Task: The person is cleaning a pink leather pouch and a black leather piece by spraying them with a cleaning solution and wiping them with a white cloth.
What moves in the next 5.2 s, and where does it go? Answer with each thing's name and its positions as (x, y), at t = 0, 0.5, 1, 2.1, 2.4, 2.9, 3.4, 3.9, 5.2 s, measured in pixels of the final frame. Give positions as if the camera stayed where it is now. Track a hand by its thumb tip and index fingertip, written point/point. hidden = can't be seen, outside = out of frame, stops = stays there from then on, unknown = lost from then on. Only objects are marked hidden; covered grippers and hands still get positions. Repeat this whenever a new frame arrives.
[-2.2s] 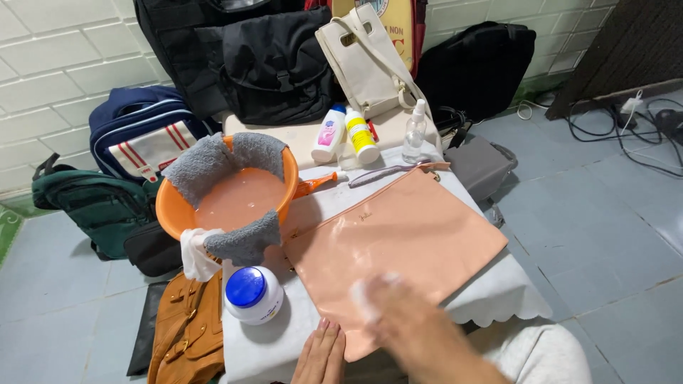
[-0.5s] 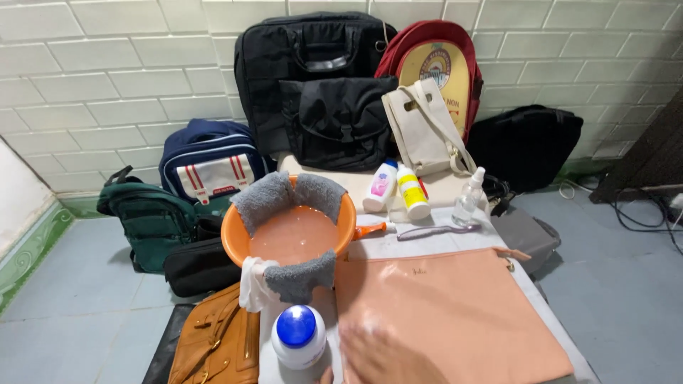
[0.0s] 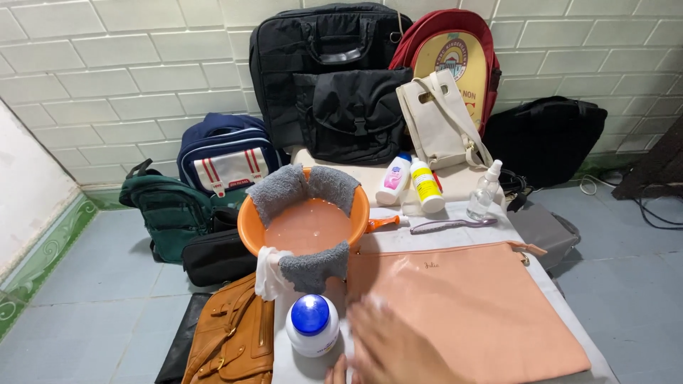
small white wiping cloth: (369, 307) hidden hidden (372, 317) (378, 325) (388, 338) (405, 316) (382, 249) (388, 286)
right hand: (354, 363)/(356, 337) (345, 330)/(348, 319) outside/(354, 364) (370, 355)/(360, 322) (359, 308)/(365, 311) (393, 383)/(378, 344) (416, 349)/(395, 319) (379, 277)/(372, 252) (383, 310)/(373, 287)

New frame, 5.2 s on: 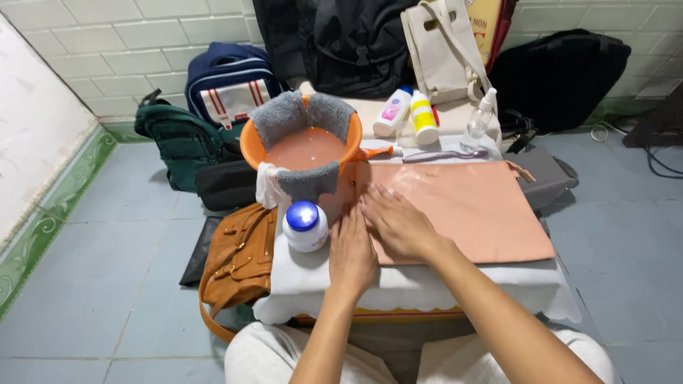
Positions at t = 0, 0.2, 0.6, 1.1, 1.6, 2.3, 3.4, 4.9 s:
small white wiping cloth: (374, 195) (372, 198) (370, 204) (367, 212) (370, 204) (371, 216) hidden (377, 215)
left hand: (363, 242)/(359, 206) (365, 238)/(357, 208) (363, 243)/(350, 206) (367, 242)/(350, 210) (367, 243)/(351, 209) (367, 251)/(351, 214) (362, 249)/(351, 217) (372, 275)/(368, 259)
right hand: (367, 213)/(361, 198) (363, 196)/(364, 180) (369, 230)/(363, 206) (369, 232)/(362, 215) (369, 229)/(360, 205) (368, 237)/(363, 216) (372, 191)/(375, 164) (364, 243)/(366, 215)

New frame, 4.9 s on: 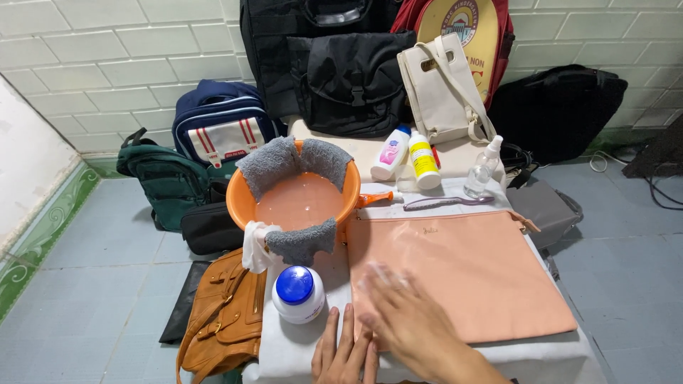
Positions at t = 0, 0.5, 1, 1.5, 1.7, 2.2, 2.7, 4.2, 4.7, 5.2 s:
small white wiping cloth: (379, 278) (381, 260) (404, 247) (482, 265) (381, 318) (470, 306) (540, 304) (416, 247) (388, 254) (383, 251)
left hand: (374, 346)/(369, 325) (376, 343)/(367, 322) (374, 341)/(365, 320) (367, 340)/(357, 318) (364, 338)/(356, 318) (367, 341)/(360, 320) (367, 340)/(359, 318) (402, 313)/(379, 281) (404, 320)/(381, 283) (401, 321)/(375, 281)
right hand: (364, 315)/(366, 276) (364, 295)/(370, 259) (385, 286)/(387, 259) (457, 293)/(477, 262) (380, 351)/(375, 322) (439, 338)/(469, 305) (513, 321)/(536, 304) (408, 278)/(413, 248) (377, 292)/(385, 253) (375, 277)/(375, 245)

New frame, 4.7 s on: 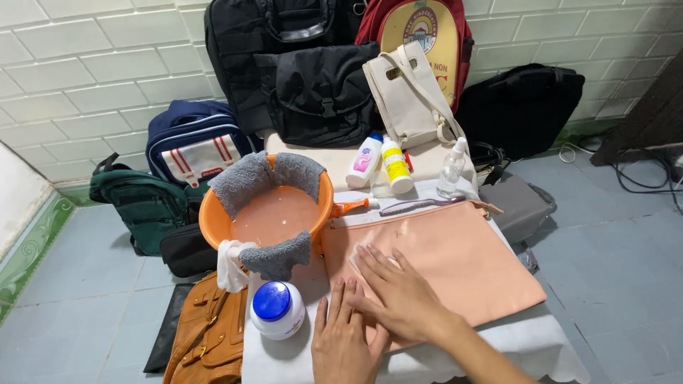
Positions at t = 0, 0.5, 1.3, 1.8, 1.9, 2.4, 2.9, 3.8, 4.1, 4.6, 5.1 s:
small white wiping cloth: (362, 260) (356, 258) (478, 254) (496, 277) (518, 273) (524, 283) (502, 291) (449, 235) (475, 216) (486, 237) (519, 274)
left hand: (383, 324)/(359, 289) (380, 325)/(352, 288) (376, 322)/(356, 290) (376, 321)/(358, 288) (376, 322)/(358, 288) (374, 322)/(357, 291) (376, 320)/(357, 288) (422, 288)/(402, 259) (421, 281)/(400, 251) (416, 277)/(402, 251) (416, 277)/(402, 250)
right hand: (352, 299)/(360, 259) (349, 284)/(350, 252) (464, 283)/(474, 251) (482, 314)/(497, 280) (501, 295)/(517, 273) (513, 313)/(523, 284) (489, 325)/(507, 287) (426, 272)/(436, 237) (450, 240)/(463, 214) (469, 266)/(476, 239) (489, 309)/(507, 277)

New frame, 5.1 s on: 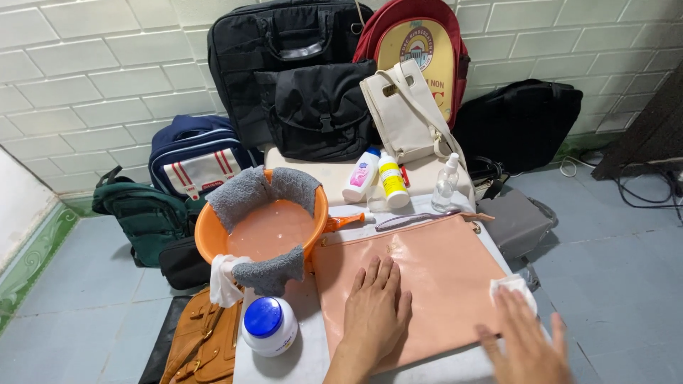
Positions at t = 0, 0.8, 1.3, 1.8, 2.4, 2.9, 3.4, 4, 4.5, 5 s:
small white wiping cloth: (511, 292) (439, 327) (462, 322) (504, 293) (494, 304) (518, 299) (509, 287) (497, 280) (497, 271) (504, 282)
right hand: (480, 328)/(499, 294) (408, 380)/(421, 340) (431, 367)/(447, 330) (474, 324)/(486, 299) (456, 328)/(472, 305) (480, 324)/(493, 299) (488, 311)/(494, 289) (464, 308)/(480, 286) (464, 296)/(480, 274) (481, 307)/(494, 288)

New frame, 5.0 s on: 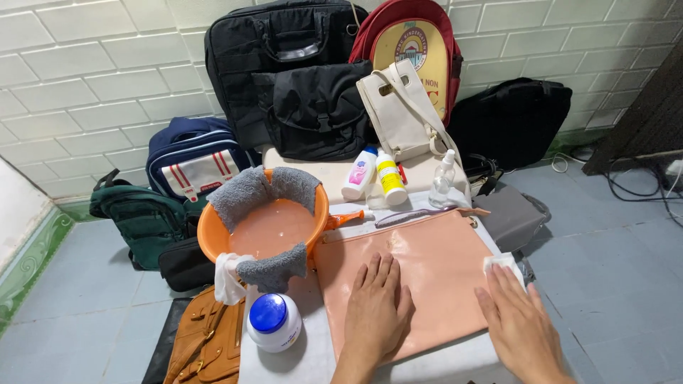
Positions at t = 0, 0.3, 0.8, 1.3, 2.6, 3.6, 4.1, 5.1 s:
small white wiping cloth: (503, 270) (425, 304) (433, 294) (440, 278) (467, 244) (413, 274) (393, 244) (401, 291)
left hand: (406, 288)/(393, 263) (405, 289)/(392, 263) (405, 290)/(394, 263) (405, 289)/(392, 264) (406, 290)/(394, 264) (404, 291)/(393, 262) (401, 294)/(392, 268) (353, 335)/(334, 305)
right hand: (481, 295)/(493, 276) (387, 362)/(410, 322) (400, 342)/(422, 306) (423, 323)/(428, 291) (445, 270)/(456, 244) (399, 320)/(407, 282) (386, 274)/(384, 252) (402, 334)/(396, 306)

